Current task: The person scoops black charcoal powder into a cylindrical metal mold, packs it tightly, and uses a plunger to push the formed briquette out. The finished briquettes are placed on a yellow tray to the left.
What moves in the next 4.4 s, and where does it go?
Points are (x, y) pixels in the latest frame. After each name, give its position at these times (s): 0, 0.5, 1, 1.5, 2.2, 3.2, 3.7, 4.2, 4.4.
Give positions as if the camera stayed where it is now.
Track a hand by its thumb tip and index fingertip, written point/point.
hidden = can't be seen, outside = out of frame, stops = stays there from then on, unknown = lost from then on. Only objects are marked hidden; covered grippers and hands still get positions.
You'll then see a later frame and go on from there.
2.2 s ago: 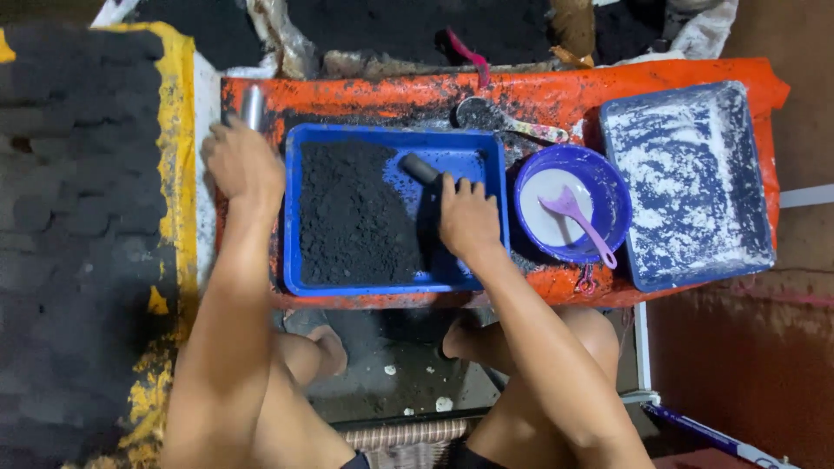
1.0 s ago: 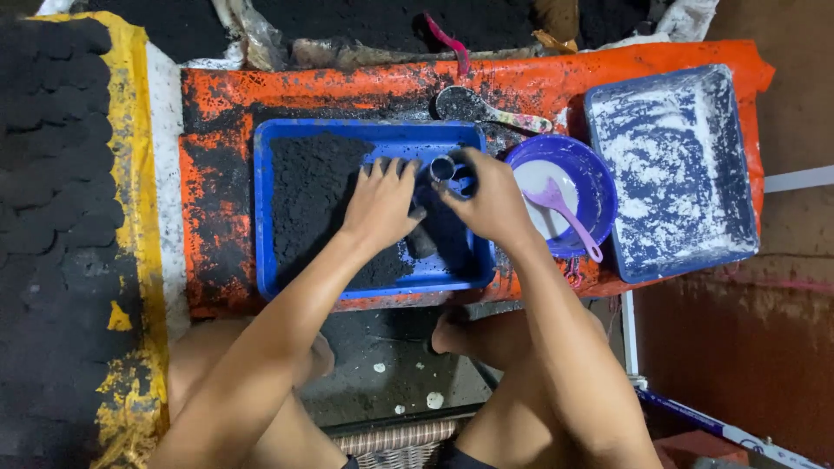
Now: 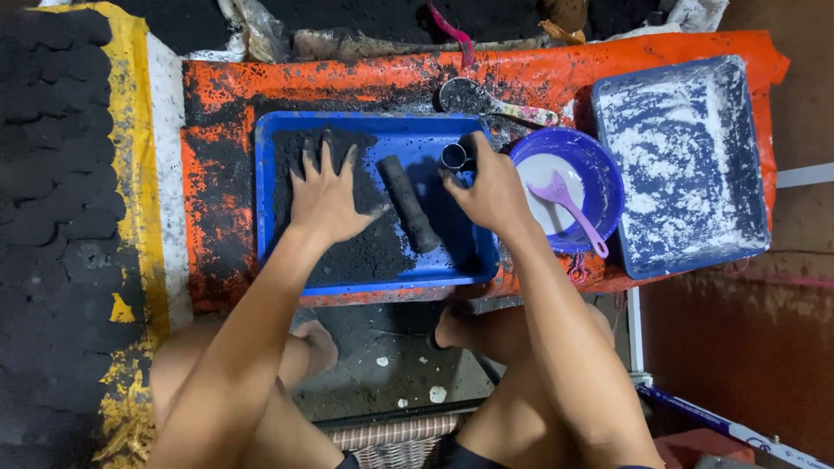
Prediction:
left hand: (382, 212)/(351, 152) (375, 219)/(365, 180) (360, 196)/(361, 163) (408, 183)/(407, 142) (421, 177)/(438, 136) (419, 172)/(425, 136) (352, 216)/(340, 167) (342, 220)/(342, 177) (335, 216)/(338, 178)
right hand: (449, 180)/(465, 154) (452, 187)/(455, 160) (446, 185)/(450, 161) (440, 183)/(444, 161) (443, 193)/(448, 164) (438, 185)/(448, 163) (446, 187)/(451, 168) stops

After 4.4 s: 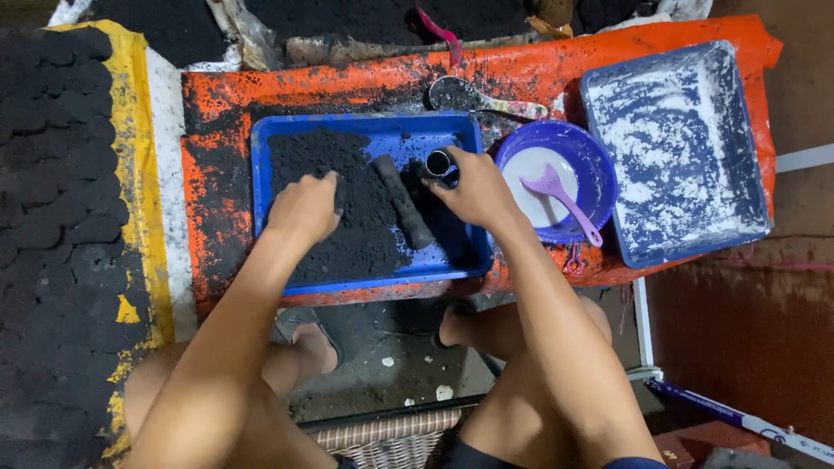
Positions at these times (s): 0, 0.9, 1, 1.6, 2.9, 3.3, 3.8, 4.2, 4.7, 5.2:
black cylindrical plunger: (403, 202) (403, 202) (403, 202) (403, 202) (403, 202) (377, 205) (430, 135) (460, 121) (472, 109) (454, 96)
left hand: (331, 215)/(333, 177) (432, 178)/(427, 148) (434, 176)/(433, 142) (429, 180)/(425, 137) (321, 193)/(325, 160) (313, 183)/(314, 148) (414, 196)/(399, 141) (440, 196)/(434, 142) (435, 178)/(437, 147) (423, 177)/(432, 149)
right hand: (436, 186)/(440, 164) (434, 189)/(438, 165) (435, 189)/(440, 164) (435, 192)/(440, 156) (426, 216)/(456, 205) (392, 233)/(425, 210) (477, 118)/(505, 132) (473, 132)/(499, 132) (475, 152)/(499, 131) (453, 145)/(487, 124)

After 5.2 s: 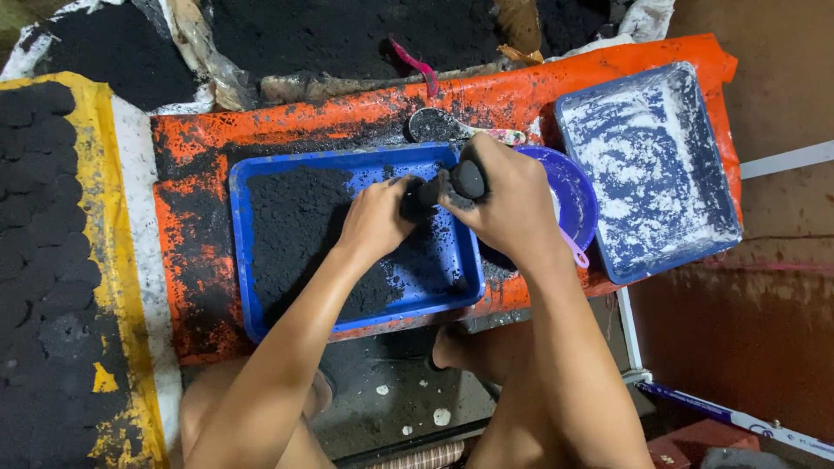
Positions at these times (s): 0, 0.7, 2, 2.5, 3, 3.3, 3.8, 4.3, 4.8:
cylindrical metal mold: (413, 206) (409, 204) (418, 220) stops
black cylindrical plunger: (447, 186) (424, 183) (436, 194) (430, 208) (426, 215) (431, 215) (441, 210) (455, 209) (443, 209)
left hand: (408, 214)/(414, 185) (408, 210)/(414, 196) (425, 233)/(412, 189) (407, 237)/(413, 214) (400, 250)/(399, 213) (354, 227)/(359, 214) (417, 233)/(422, 208) (421, 238)/(428, 205) (416, 235)/(418, 226)
right hand: (438, 190)/(470, 169) (413, 190)/(438, 179) (414, 182)/(438, 178) (412, 213)/(419, 200) (414, 210)/(414, 204) (416, 211)/(419, 203) (413, 206)/(423, 191) (432, 181)/(434, 187) (419, 176)/(423, 211)

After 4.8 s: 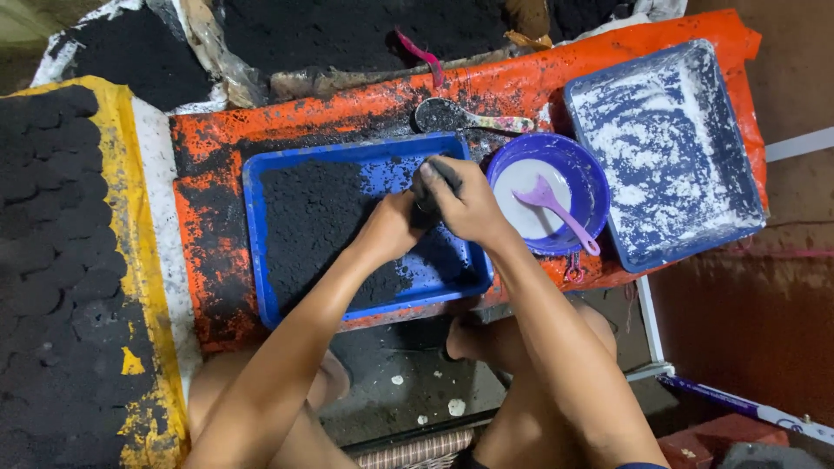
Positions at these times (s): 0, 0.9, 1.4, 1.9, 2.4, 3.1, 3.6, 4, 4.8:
left hand: (424, 224)/(425, 215) (424, 227)/(429, 195) (423, 223)/(428, 200) (423, 225)/(431, 202) (420, 228)/(429, 202) (420, 223)/(429, 205) (422, 222)/(427, 203) (423, 221)/(430, 204) (414, 223)/(427, 211)
right hand: (418, 162)/(424, 197) (428, 196)/(434, 160) (422, 192)/(442, 174) (428, 202)/(437, 175) (430, 192)/(449, 171) (416, 202)/(444, 183) (428, 203)/(438, 174) (433, 208)/(440, 177) (426, 218)/(433, 189)

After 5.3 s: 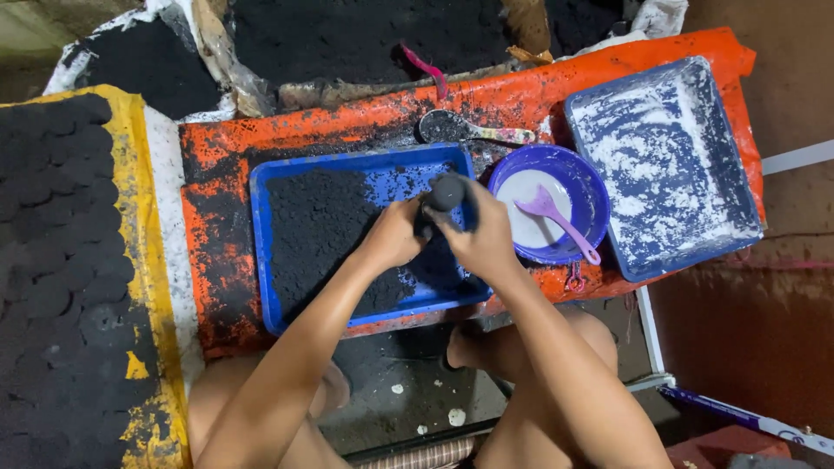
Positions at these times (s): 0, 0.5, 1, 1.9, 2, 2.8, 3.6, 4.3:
cylindrical metal mold: (425, 223) (422, 226) (421, 229) (422, 225) (425, 225) (419, 262) (423, 276) (417, 280)
black cylindrical plunger: (442, 198) (437, 203) (435, 209) (440, 201) (442, 200) (441, 259) (444, 270) (431, 273)
left hand: (420, 234)/(430, 214) (417, 231)/(431, 217) (416, 234)/(428, 219) (426, 231)/(430, 222) (427, 231)/(431, 220) (423, 274)/(424, 255) (423, 280)/(427, 279) (415, 282)/(424, 269)
right hand: (431, 209)/(445, 179) (426, 207)/(447, 199) (423, 216)/(431, 197) (431, 205)/(447, 194) (432, 203)/(451, 195) (435, 278)/(441, 244) (437, 278)/(451, 242) (422, 272)/(451, 279)

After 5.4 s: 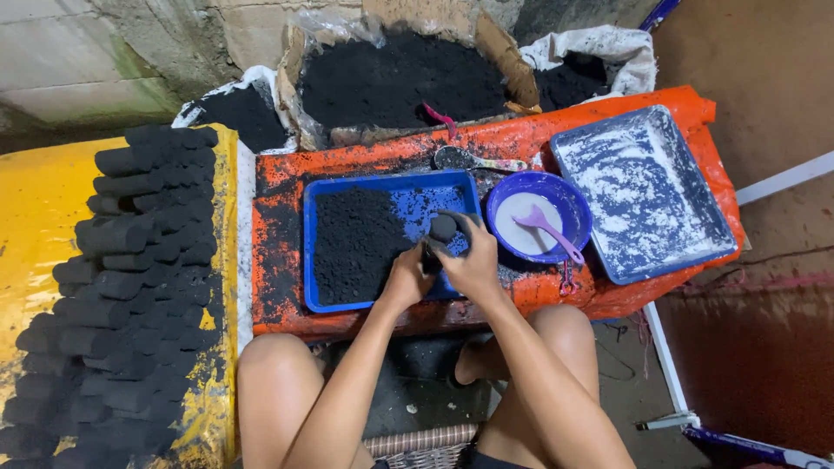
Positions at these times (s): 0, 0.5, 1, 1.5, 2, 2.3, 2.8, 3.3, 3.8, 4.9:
cylindrical metal mold: (430, 258) (427, 262) (425, 262) (424, 245) (424, 233) (422, 238) (423, 236) (426, 233) (424, 233) (423, 239)
black cylindrical plunger: (440, 233) (436, 240) (435, 239) (430, 216) (432, 200) (429, 207) (429, 205) (435, 205) (432, 198) (430, 206)
left hand: (430, 261)/(434, 258) (430, 263)/(431, 262) (427, 265)/(431, 257) (427, 251)/(424, 246) (431, 235)/(432, 223) (427, 238)/(430, 225) (427, 239)/(428, 236) (429, 234)/(431, 224) (436, 236)/(432, 235) (428, 247)/(424, 237)
right hand: (431, 236)/(439, 214) (424, 245)/(443, 234) (425, 246)/(434, 235) (420, 223)/(428, 209) (422, 207)/(425, 196) (420, 218)/(425, 202) (417, 217)/(429, 203) (431, 216)/(428, 193) (423, 203)/(427, 178) (422, 216)/(440, 202)

